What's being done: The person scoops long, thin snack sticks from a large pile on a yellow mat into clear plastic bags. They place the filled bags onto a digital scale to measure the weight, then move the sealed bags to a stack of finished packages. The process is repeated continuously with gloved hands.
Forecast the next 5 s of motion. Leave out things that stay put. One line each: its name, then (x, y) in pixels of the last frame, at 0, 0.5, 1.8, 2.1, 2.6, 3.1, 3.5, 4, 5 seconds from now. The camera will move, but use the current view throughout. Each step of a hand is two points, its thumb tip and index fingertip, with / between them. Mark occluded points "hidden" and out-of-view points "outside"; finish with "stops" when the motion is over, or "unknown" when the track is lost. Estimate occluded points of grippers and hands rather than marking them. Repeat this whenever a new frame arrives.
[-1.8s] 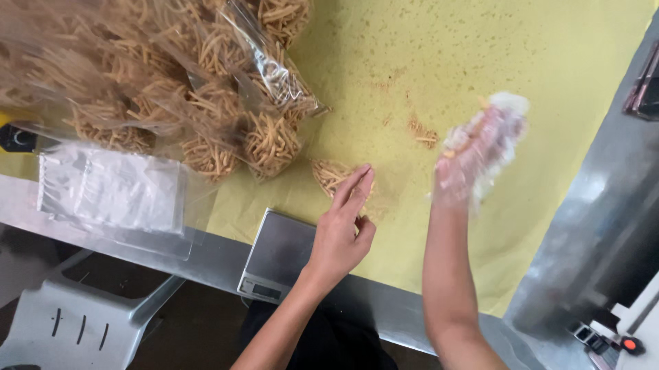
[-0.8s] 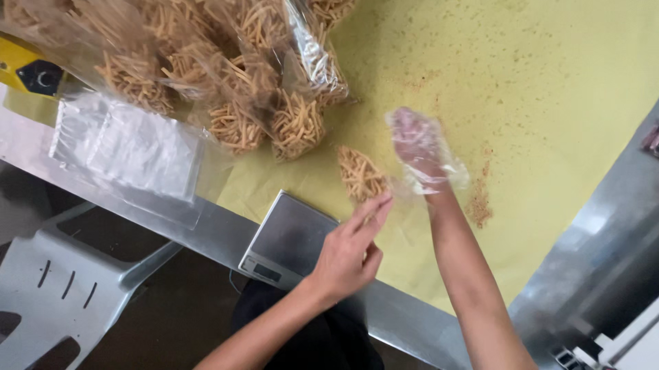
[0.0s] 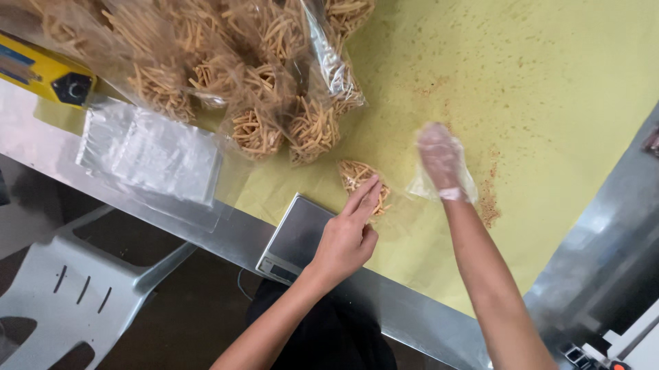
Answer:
small clear bag of snack sticks: (362, 183) (370, 222) (409, 244) (409, 244) (409, 244) (409, 244) (417, 179) (425, 196) (296, 304)
clear plastic glove: (443, 164) (483, 267) (480, 305) (430, 244) (312, 251) (466, 321) (505, 358) (542, 312) (436, 273)
left hand: (365, 233)/(378, 183) (384, 241)/(393, 188) outside (392, 337)/(396, 302) (286, 257)/(309, 247) (309, 305)/(317, 292) (355, 163)/(368, 154) (451, 157)/(454, 151) (286, 299)/(301, 267)
right hand: (425, 140)/(426, 130) (444, 243)/(473, 201) (489, 280)/(498, 271) (421, 225)/(441, 207) (299, 256)/(301, 237) (474, 341)/(482, 311) outside/(524, 345) (537, 316)/(542, 299) (420, 281)/(426, 264)

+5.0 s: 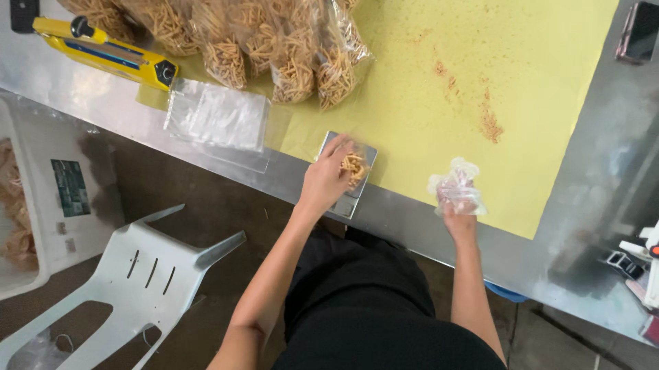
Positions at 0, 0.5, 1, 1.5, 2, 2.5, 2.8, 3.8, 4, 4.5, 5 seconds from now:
small clear bag of snack sticks: (353, 166) (346, 158) (341, 169) (359, 178) (431, 154) (435, 129) stops
silver digital scale: (344, 179) (344, 179) (344, 179) (344, 179) (344, 179) (344, 179) (344, 179) (343, 167) (339, 171) (406, 170) (380, 179)
clear plastic glove: (457, 190) (449, 184) (470, 213) (479, 171) (541, 167) (511, 153) (435, 140) (483, 182) stops
left hand: (344, 169)/(354, 142) (362, 175)/(369, 158) (444, 158)/(439, 153) (389, 150)/(377, 148) (430, 126)/(455, 120) (384, 215)/(384, 200) (319, 256)/(320, 248) (325, 162)/(312, 164) (318, 165)/(306, 168) (380, 172)/(371, 164) (362, 179)/(354, 172)
right hand: (444, 197)/(448, 184) (439, 187)/(443, 168) (504, 205)/(466, 177) (498, 191)/(494, 182) (548, 181)/(546, 177) (518, 173)/(524, 167) (422, 167)/(428, 152) (375, 192)/(374, 188) (360, 175)/(356, 177) (430, 199)/(428, 197) (406, 191)/(403, 194)

